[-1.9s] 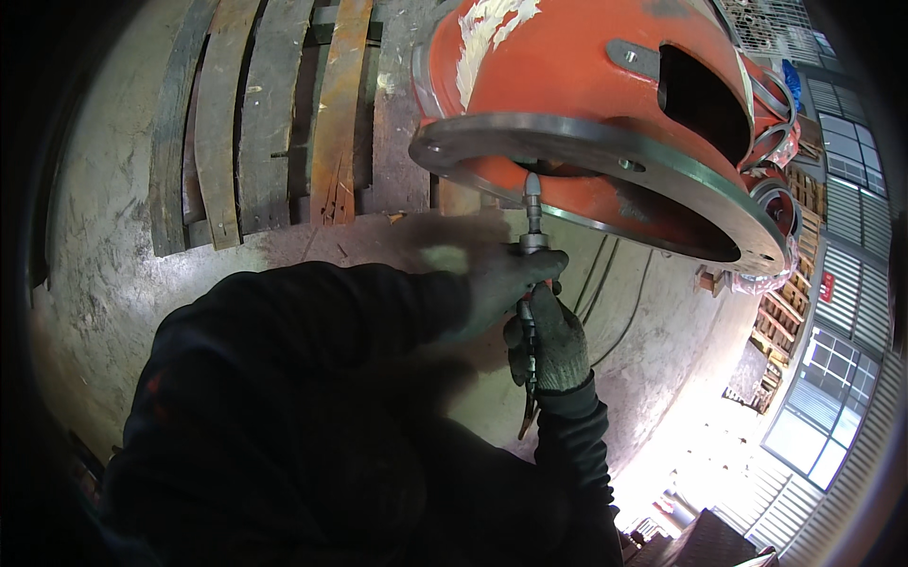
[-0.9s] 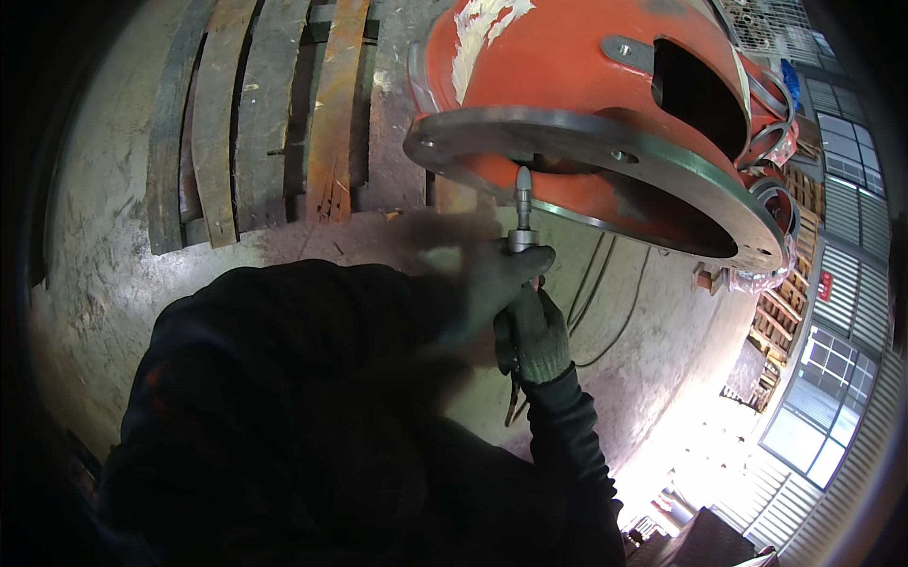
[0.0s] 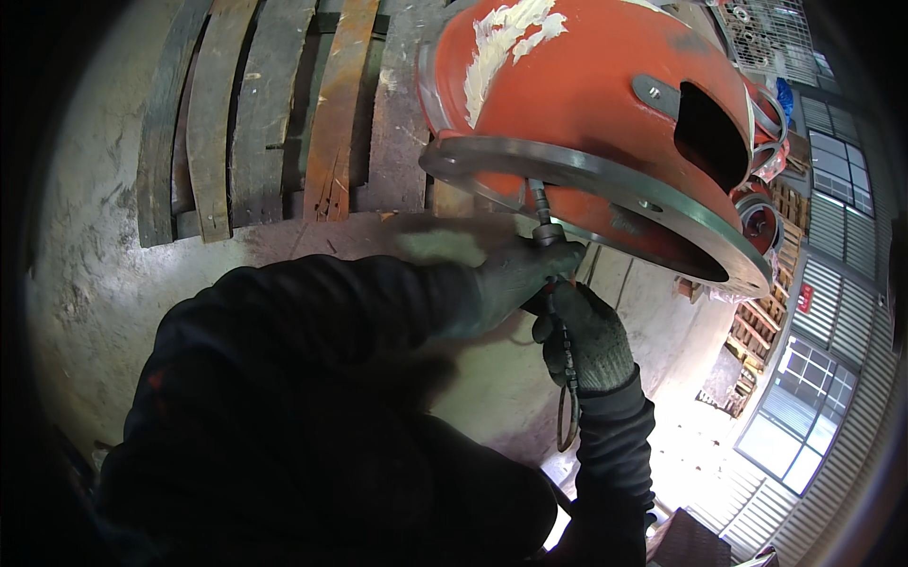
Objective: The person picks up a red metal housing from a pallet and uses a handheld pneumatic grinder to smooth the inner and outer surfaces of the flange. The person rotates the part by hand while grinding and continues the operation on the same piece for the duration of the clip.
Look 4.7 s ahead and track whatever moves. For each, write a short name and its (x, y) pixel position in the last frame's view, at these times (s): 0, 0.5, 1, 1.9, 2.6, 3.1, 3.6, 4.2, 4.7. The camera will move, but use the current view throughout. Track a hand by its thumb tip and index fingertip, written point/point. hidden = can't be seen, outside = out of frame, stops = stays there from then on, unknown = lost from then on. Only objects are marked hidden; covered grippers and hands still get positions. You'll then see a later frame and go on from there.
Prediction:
pneumatic die grinder with air hose: (549, 247) (560, 239) (583, 248) (589, 255) (583, 256) (580, 258) (543, 263) (520, 261) (559, 295)
left hand: (580, 255)/(570, 270) (588, 234)/(581, 254) (583, 230)/(598, 248) (588, 227)/(601, 244) (578, 222)/(595, 241) (575, 240)/(586, 248) (564, 273)/(556, 288) (536, 268)/(538, 266) (521, 307)/(556, 279)
right hand: (567, 286)/(543, 299) (575, 305)/(566, 299) (599, 274)/(595, 266) (601, 233)/(598, 253) (598, 304)/(584, 287) (584, 284)/(577, 291) (537, 316)/(533, 308) (513, 305)/(510, 289) (537, 325)/(537, 311)

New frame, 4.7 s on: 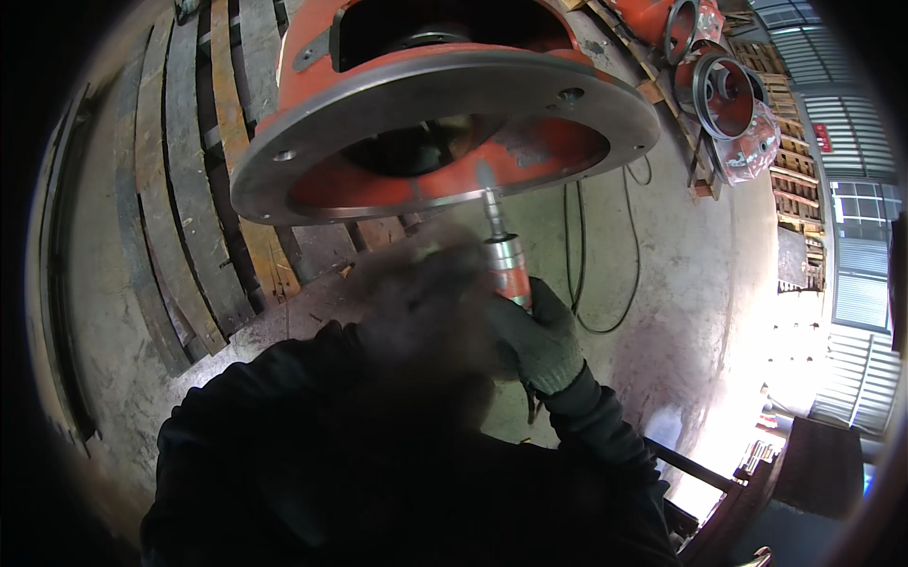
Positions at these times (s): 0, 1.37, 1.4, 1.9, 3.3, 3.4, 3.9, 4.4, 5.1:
pneumatic die grinder with air hose: (506, 264) (508, 265) (505, 266) (513, 277) (530, 213) (533, 216) (532, 205) (530, 194) (508, 163)
left hand: (448, 296)/(467, 251) (394, 261)/(414, 224) (378, 255)/(398, 215) (408, 290)/(435, 240) (471, 93)/(470, 47) (467, 99)/(471, 37) (440, 144)/(427, 84) (446, 262)/(447, 226) (502, 184)/(503, 142)
right hand: (493, 305)/(497, 290) (501, 308)/(505, 310) (500, 308)/(504, 312) (516, 316)/(517, 316) (529, 257)/(535, 273) (528, 261)/(533, 275) (530, 249)/(528, 257) (534, 239)/(529, 254) (536, 166)/(514, 186)

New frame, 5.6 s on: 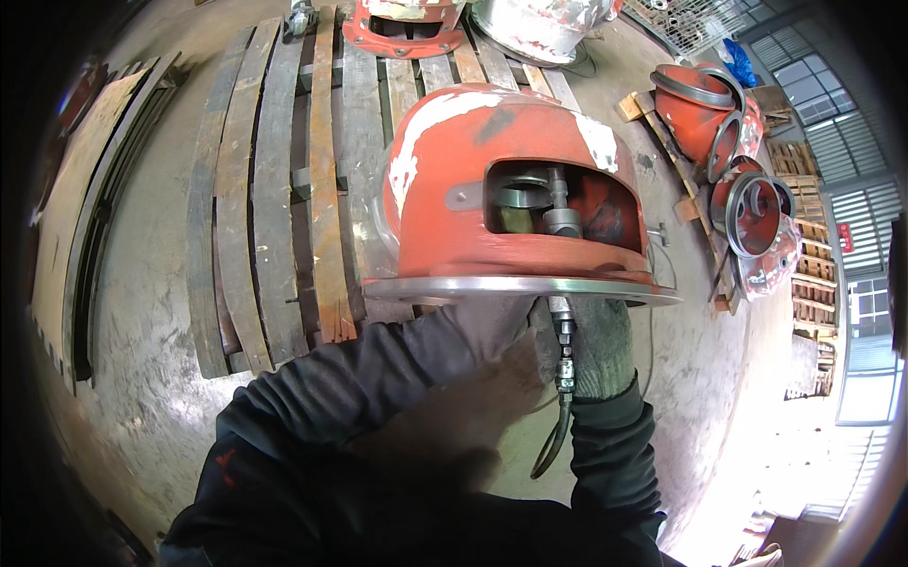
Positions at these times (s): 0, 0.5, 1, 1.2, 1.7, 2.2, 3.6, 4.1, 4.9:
pneumatic die grinder with air hose: (562, 230) (557, 222) (548, 216) (550, 221) (543, 224) (547, 214) (552, 215) (550, 210) (556, 221)
left hand: (552, 271)/(573, 259) (526, 285)/(538, 278) (531, 295)/(544, 275) (521, 301)/(538, 271) (532, 286)/(543, 269) (568, 258)/(572, 243) (555, 240)/(564, 235) (546, 242)/(542, 253) (556, 264)/(565, 251)
right hand: (546, 311)/(553, 289) (546, 308)/(550, 283) (539, 320)/(544, 294) (539, 319)/(544, 290) (529, 312)/(528, 289) (523, 309)/(534, 287) (539, 316)/(558, 285) (540, 319)/(550, 285) (558, 311)/(567, 282)

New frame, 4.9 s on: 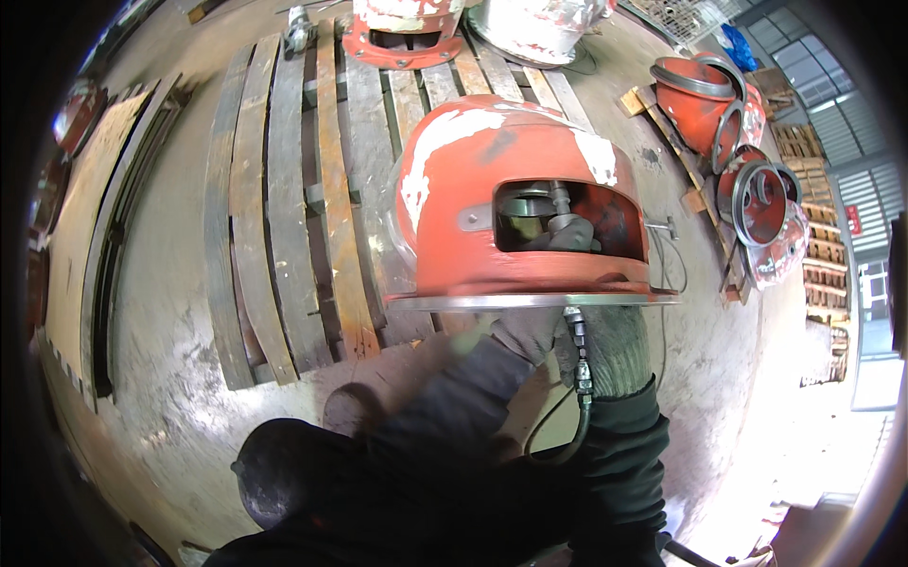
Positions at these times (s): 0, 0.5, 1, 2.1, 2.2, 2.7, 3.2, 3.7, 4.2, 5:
right hand: (568, 313)/(576, 285) (578, 314)/(588, 295) (572, 312)/(582, 288) (578, 315)/(585, 288) (600, 306)/(594, 287) (610, 299)/(585, 289) (577, 312)/(586, 293) (580, 315)/(589, 289) (569, 327)/(588, 292) (568, 324)/(586, 296)

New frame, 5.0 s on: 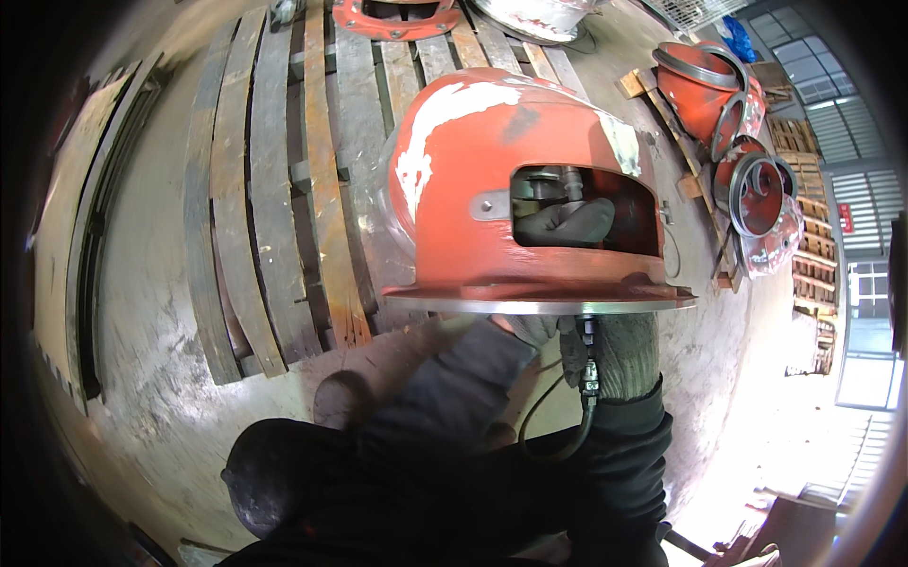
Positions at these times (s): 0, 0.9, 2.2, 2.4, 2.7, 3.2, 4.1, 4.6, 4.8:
pneumatic die grinder with air hose: (576, 204) (572, 201) (556, 190) (565, 192) (565, 191) (567, 191) (569, 194) (577, 196) (570, 195)
right hand: (572, 314)/(591, 285) (566, 309)/(574, 281) (558, 308)/(563, 275) (562, 300)/(575, 272) (559, 300)/(575, 273) (559, 296)/(575, 266) (564, 290)/(579, 264) (571, 300)/(586, 280) (565, 302)/(581, 280)

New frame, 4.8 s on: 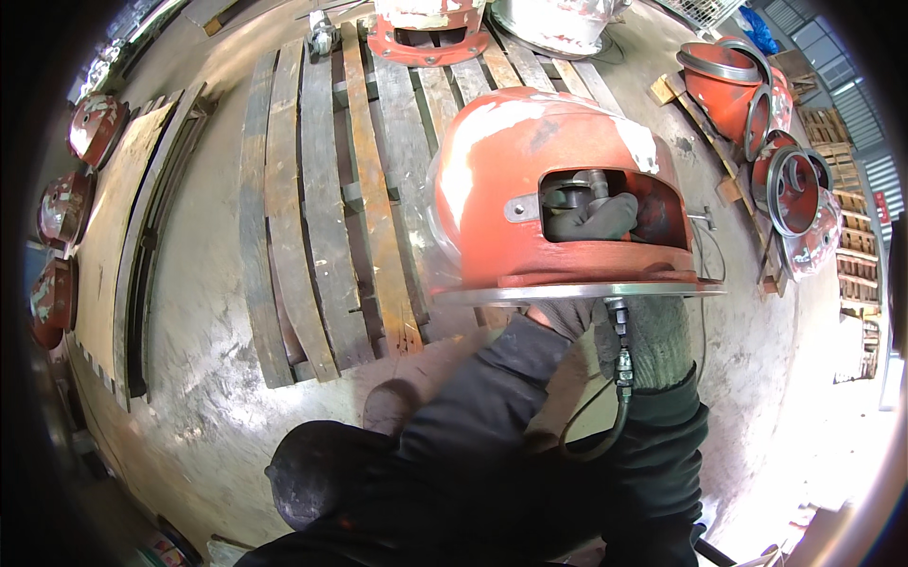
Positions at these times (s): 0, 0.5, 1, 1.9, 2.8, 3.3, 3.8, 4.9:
left hand: (614, 227)/(616, 208) (598, 227)/(608, 208) (588, 235)/(602, 213) (599, 239)/(611, 223) (586, 242)/(597, 218) (597, 244)/(604, 217) (616, 253)/(607, 218) (605, 225)/(601, 225)
right hand: (604, 304)/(617, 282) (600, 299)/(614, 271) (600, 308)/(611, 278) (590, 315)/(599, 274) (584, 319)/(591, 278) (601, 313)/(604, 272) (600, 313)/(601, 280) (586, 310)/(597, 269)

